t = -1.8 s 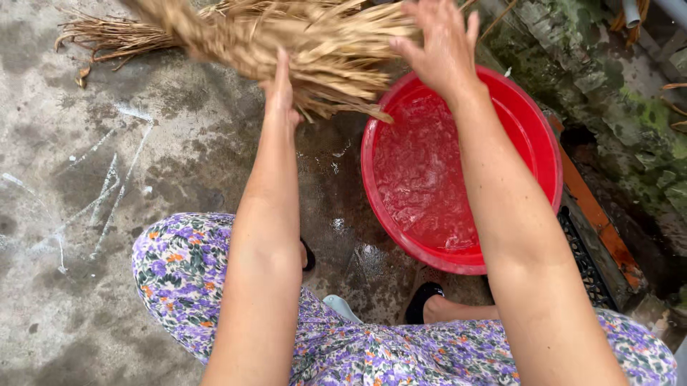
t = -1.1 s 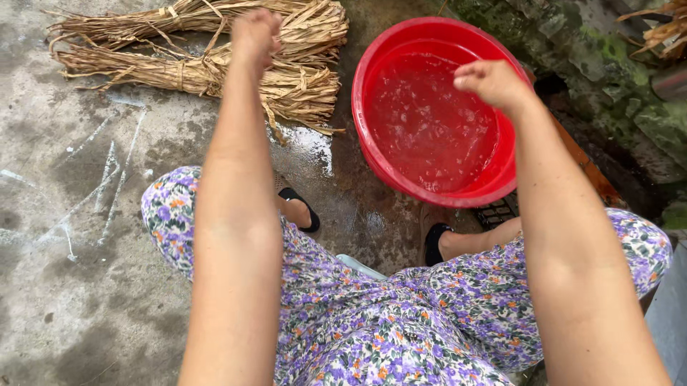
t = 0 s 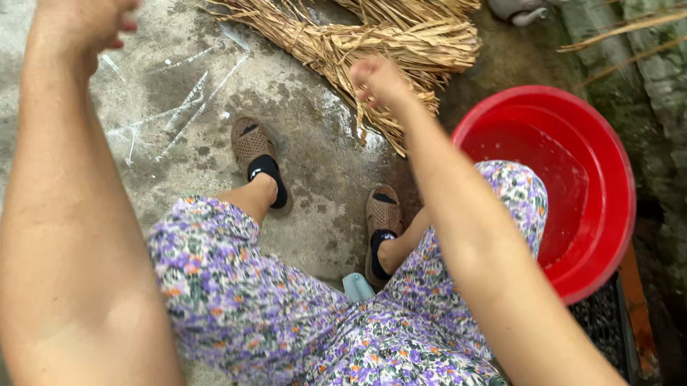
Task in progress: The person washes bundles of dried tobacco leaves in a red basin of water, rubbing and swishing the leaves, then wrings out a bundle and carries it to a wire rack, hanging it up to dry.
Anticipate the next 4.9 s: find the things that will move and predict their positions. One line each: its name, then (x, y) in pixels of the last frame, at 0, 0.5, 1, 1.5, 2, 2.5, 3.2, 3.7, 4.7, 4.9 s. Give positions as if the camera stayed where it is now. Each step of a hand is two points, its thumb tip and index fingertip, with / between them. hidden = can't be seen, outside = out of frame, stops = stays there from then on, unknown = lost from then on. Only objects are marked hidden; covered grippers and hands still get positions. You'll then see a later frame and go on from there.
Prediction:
bundle of dried tan leaves: (327, 56) (329, 57) (329, 69) (333, 75) (327, 91) (318, 92) (326, 104) (351, 96) (493, 68) (483, 90)
bundle of dried tan leaves: (392, 11) (392, 11) outside outside (354, 35) (355, 36) (347, 77) (371, 69) (478, 12) (459, 41)
left hand: outside/(128, 4) (245, 14)/outside (313, 13)/outside (336, 38)/outside (309, 72)/(326, 40) (384, 21)/outside (380, 62)/(362, 78) (386, 50)/(375, 65) outside (425, 22)/outside
right hand: (349, 71)/(351, 67) (359, 94)/(348, 99) (365, 90)/(362, 92) (367, 97)/(361, 104) (356, 113)/(354, 115) (366, 102)/(359, 116) (374, 116)/(355, 123) (394, 98)/(380, 104) (475, 69)/(477, 63) (484, 80)/(485, 78)

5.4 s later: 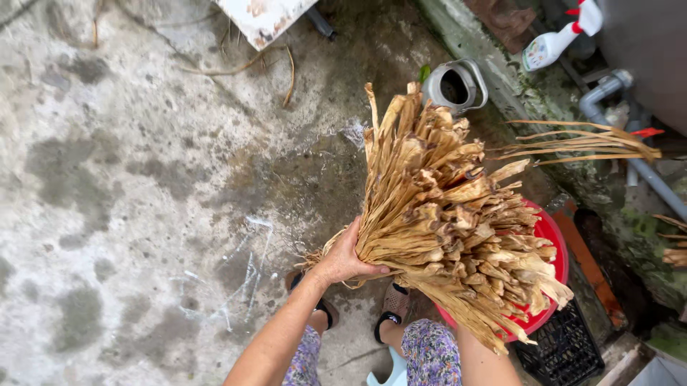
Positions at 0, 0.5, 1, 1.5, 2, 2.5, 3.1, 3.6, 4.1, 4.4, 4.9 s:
bundle of dried tan leaves: (440, 247) (460, 213) (466, 127) (433, 28) outside (410, 46) stops
bundle of dried tan leaves: (399, 193) (416, 138) (428, 63) (407, 6) outside outside stops
left hand: (387, 273)/(376, 212) (392, 211)/(390, 135) (418, 100)/(418, 35) outside outside (361, 4)/outside (312, 43)/(305, 63) (378, 69)/(384, 43) (396, 194)/(436, 153) outside (527, 299)/(539, 284)
right hand: (464, 244)/(466, 223) (481, 200)/(485, 178) (504, 94)/(505, 85) outside outside (401, 11)/(414, 10) (403, 140)/(408, 143) (389, 199)/(390, 204) (429, 302)/(450, 312) outside outside

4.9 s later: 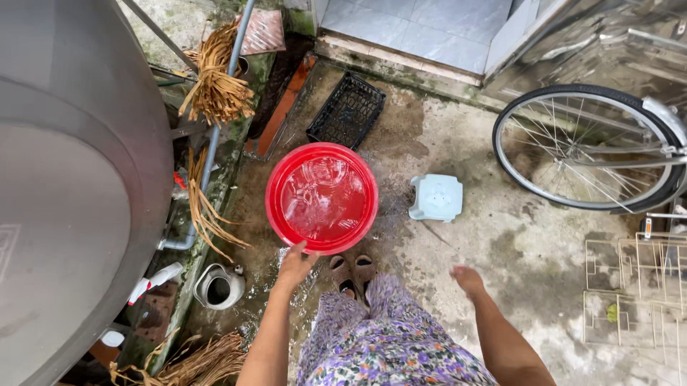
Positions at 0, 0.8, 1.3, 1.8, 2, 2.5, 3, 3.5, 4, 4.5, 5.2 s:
tied bundle of golden-brown leaves: (217, 77) (217, 77) (217, 77) (217, 77) (217, 77) (217, 77) (217, 77) (217, 77) (215, 96) (174, 9) outside
left hand: (320, 256)/(308, 240) (365, 225)/(356, 209) (378, 211)/(370, 195) (400, 160)/(396, 148) (414, 131)/(411, 121) (435, 127)/(432, 115) (363, 127)/(340, 115) (234, 96)/(182, 93) (235, 107)/(202, 113) outside outside
right hand: (436, 261)/(439, 251) (498, 241)/(492, 240) (508, 224)/(505, 221) (524, 216)/(520, 212) (515, 188)/(513, 188) (525, 190)/(521, 189) (509, 179)/(504, 179) (497, 147)/(495, 151) (498, 138)/(496, 142) (496, 115)/(493, 119) (528, 107)/(546, 66)

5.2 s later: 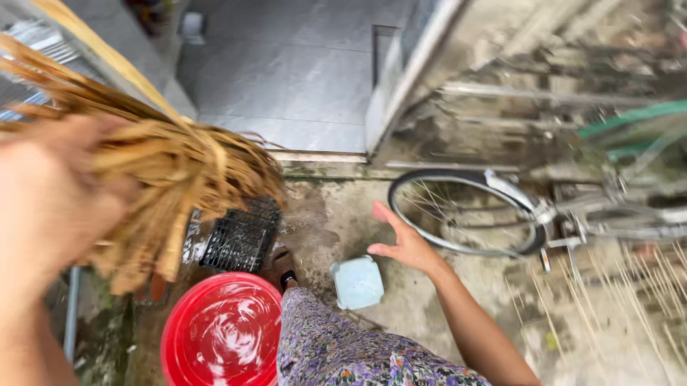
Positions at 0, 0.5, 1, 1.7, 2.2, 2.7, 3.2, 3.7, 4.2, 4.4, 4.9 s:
tied bundle of golden-brown leaves: (177, 166) (488, 266) outside outside outside outside outside outside outside outside outside
left hand: (147, 180)/(135, 128) (485, 274)/(526, 269) outside outside outside outside outside outside outside outside outside
right hand: (371, 253)/(377, 205) (471, 306)/(544, 244) outside outside outside outside outside outside outside outside outside

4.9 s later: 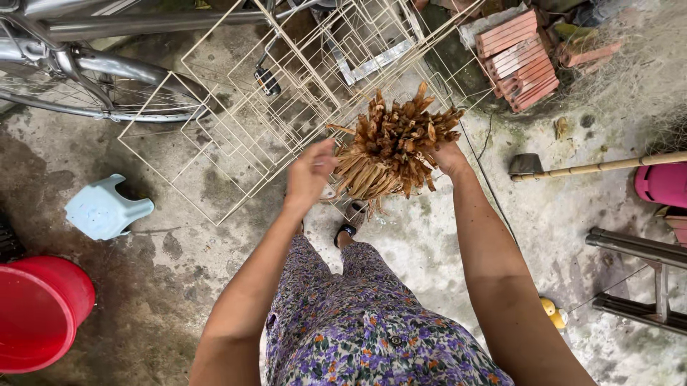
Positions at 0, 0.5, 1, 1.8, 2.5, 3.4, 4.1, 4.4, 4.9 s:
tied bundle of golden-brown leaves: (392, 145) (378, 147) (391, 154) (388, 164) (384, 167) (410, 113) (441, 53) (414, 86) (572, 180)
cream wire frame rack: (263, 86) (263, 86) (263, 86) (276, 86) (213, 119) (153, 302) (143, 267) (145, 263) (158, 241)
left hand: (336, 158)/(335, 141) (323, 143)/(314, 117) (250, 130)/(207, 115) (247, 107)/(255, 115) (189, 134)/(203, 144) (146, 385)/(156, 383) (125, 367)/(140, 368) (122, 361)/(137, 362) (133, 332)/(145, 328)
right hand: (411, 140)/(412, 130) (393, 143)/(400, 132) (414, 149)/(416, 145) (412, 167)/(414, 162) (412, 167)/(414, 163) (449, 110)/(461, 90) (485, 73)/(532, 50) (452, 105)/(485, 83) (651, 209)/(675, 188)

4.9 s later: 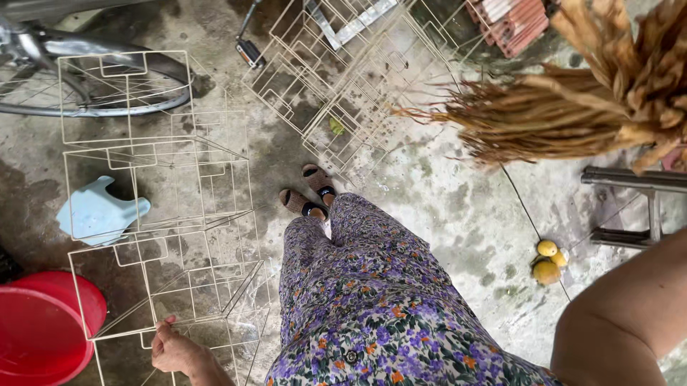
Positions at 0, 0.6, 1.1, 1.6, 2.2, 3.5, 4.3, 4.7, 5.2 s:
tied bundle of golden-brown leaves: (580, 107) (558, 175) (546, 192) (396, 129) (387, 129) (358, 142) stops
cream wire frame rack: (166, 231) (191, 235) (203, 238) (222, 238) (233, 252) outside (103, 385) (56, 372) (32, 363)
left hand: (160, 323)/(171, 318) (175, 328)/(186, 323) (203, 320)/(210, 318) (225, 318)/(229, 313) (239, 325)/(242, 320) outside outside outside outside
right hand: (662, 122)/(685, 97) (634, 186)/(626, 179) (595, 203)/(595, 192) (404, 129)/(419, 109) (400, 149)/(416, 123) (218, 256)/(205, 250) (95, 333)/(98, 328) (68, 308)/(67, 308) (64, 290)/(67, 281)

